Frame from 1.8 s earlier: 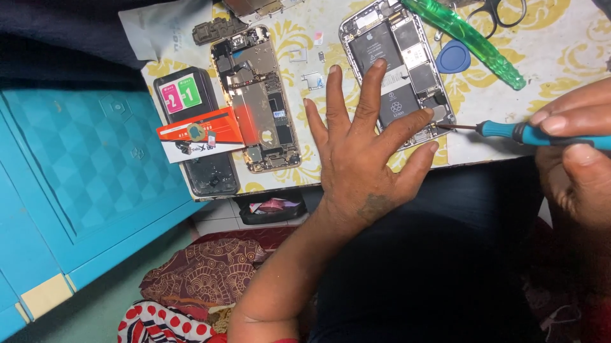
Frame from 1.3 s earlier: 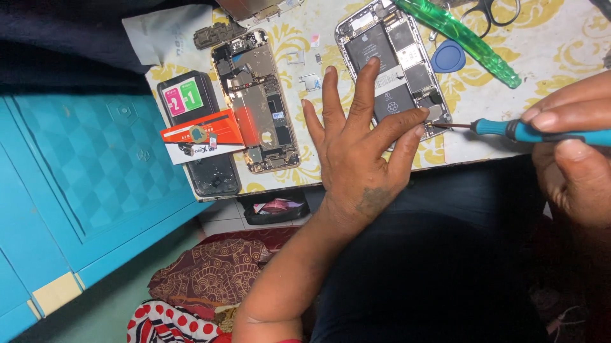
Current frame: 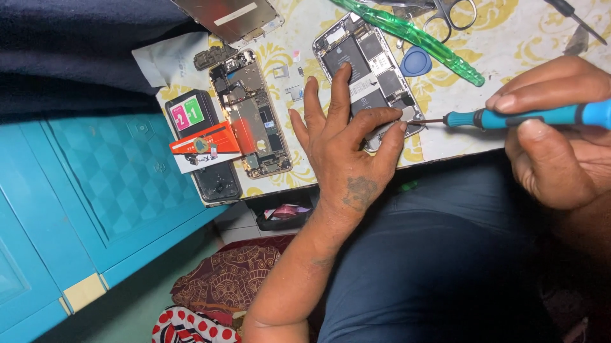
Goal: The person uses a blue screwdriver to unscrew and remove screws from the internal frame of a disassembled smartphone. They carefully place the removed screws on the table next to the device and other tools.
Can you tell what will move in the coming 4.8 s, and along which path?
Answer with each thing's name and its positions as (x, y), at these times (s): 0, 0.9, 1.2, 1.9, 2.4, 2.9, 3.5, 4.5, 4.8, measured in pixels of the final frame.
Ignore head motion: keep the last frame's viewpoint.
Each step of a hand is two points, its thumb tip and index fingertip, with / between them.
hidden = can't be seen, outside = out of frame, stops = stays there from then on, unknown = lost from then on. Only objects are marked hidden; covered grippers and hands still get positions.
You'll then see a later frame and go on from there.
blue precision screwdriver: (496, 119) (504, 113) (502, 116) (476, 118) (473, 117) (471, 115) (461, 121) (426, 121) (462, 107)
right hand: (529, 129)/(506, 101) (543, 115)/(518, 97) (536, 120)/(513, 98) (489, 112)/(476, 98) (489, 113)/(472, 99) (487, 107)/(473, 97) (481, 113)/(538, 43) (459, 105)/(410, 78) (486, 101)/(488, 36)

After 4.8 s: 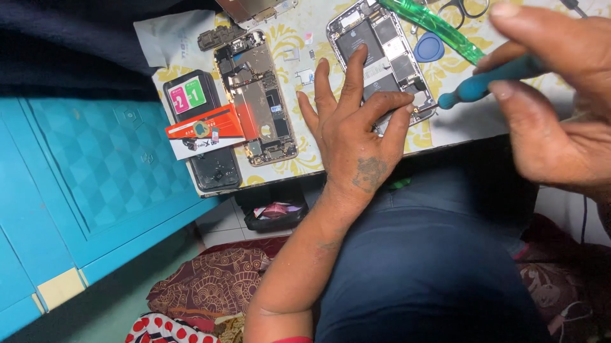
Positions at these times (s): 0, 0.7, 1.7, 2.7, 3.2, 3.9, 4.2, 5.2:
blue precision screwdriver: (479, 86) (536, 106) (456, 37) (470, 93) (462, 101) (313, 35) (285, 30) (290, 20)
left hand: (407, 109)/(409, 107) (398, 169)/(391, 153) (347, 105)/(358, 94) (348, 131)/(352, 128) (347, 135)/(352, 130) (245, 74)/(248, 68) (256, 67)/(259, 61) (252, 65)/(251, 51)
right hand: (502, 81)/(510, 13) (598, 94)/outside (492, 20)/outside (527, 83)/outside (514, 96)/outside (335, 11)/outside (302, 10)/outside outside

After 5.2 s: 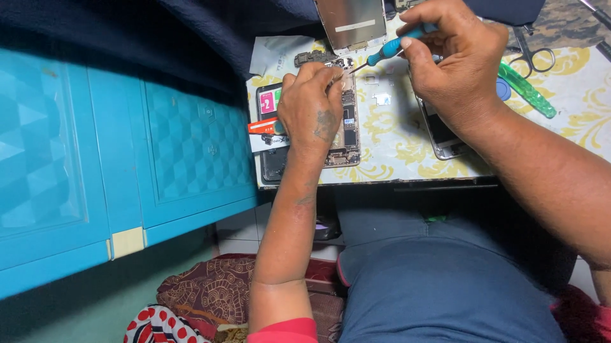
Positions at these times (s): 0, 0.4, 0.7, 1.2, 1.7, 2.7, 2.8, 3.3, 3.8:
blue precision screwdriver: (392, 48) (398, 45) (395, 46) (402, 42) (516, 62) (530, 152) (526, 151) (521, 149) (520, 151)
left hand: (338, 81)/(339, 71) (347, 81)/(346, 72) (344, 79)/(344, 74) (344, 79)/(341, 80) (380, 144)/(384, 146) (419, 152)/(428, 161) stops
right hand: (408, 35)/(405, 22) (419, 26)/(420, 8) (415, 29)/(415, 9) (421, 24)/(423, 5) (564, 46)/(537, 35) (571, 150)/outside (572, 147)/outside (562, 145)/outside (546, 156)/(600, 122)

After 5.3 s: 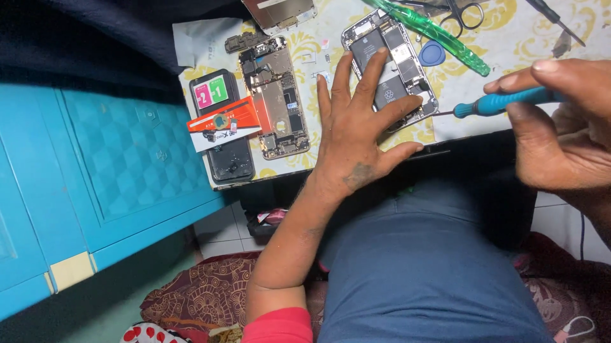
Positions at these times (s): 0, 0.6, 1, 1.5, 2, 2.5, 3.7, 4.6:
blue precision screwdriver: (494, 104) (469, 100) (464, 101) (458, 100) (454, 100) (453, 99) (451, 93) (442, 104)
right hand: (521, 95)/(543, 67) (490, 94)/(497, 72) (485, 93)/(489, 71) (475, 89)/(475, 73) (470, 91)/(465, 73) (478, 90)/(466, 66) (471, 82)/(461, 49) (459, 98)/(439, 81)

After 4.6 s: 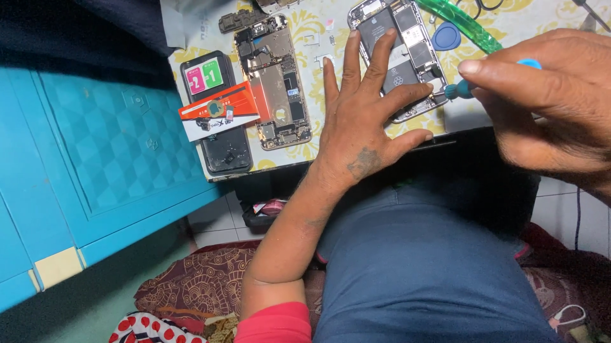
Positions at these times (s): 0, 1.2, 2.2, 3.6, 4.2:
blue precision screwdriver: (465, 89) (447, 96) (466, 81) (461, 89) (465, 86)
right hand: (484, 83)/(465, 63) (471, 91)/(447, 71) (466, 69)/(464, 23) (457, 86)/(461, 47) (473, 85)/(463, 48)

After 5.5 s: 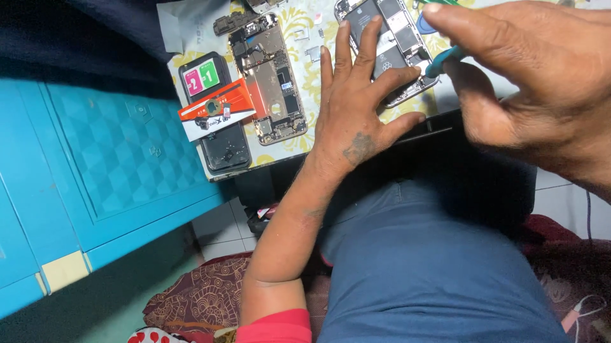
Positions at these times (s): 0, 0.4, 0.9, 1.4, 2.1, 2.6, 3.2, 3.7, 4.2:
blue precision screwdriver: (444, 61) (439, 65) hidden hidden (461, 59) (452, 68) (450, 68) (440, 73) (452, 67)
right hand: (469, 52)/(433, 8) (463, 58)/(422, 29) (485, 68)/(421, 41) (467, 70)/(417, 51) (459, 65)/(473, 16) (470, 61)/(466, 27) (475, 65)/(465, 15) (469, 68)/(435, 32) (467, 53)/(454, 15)

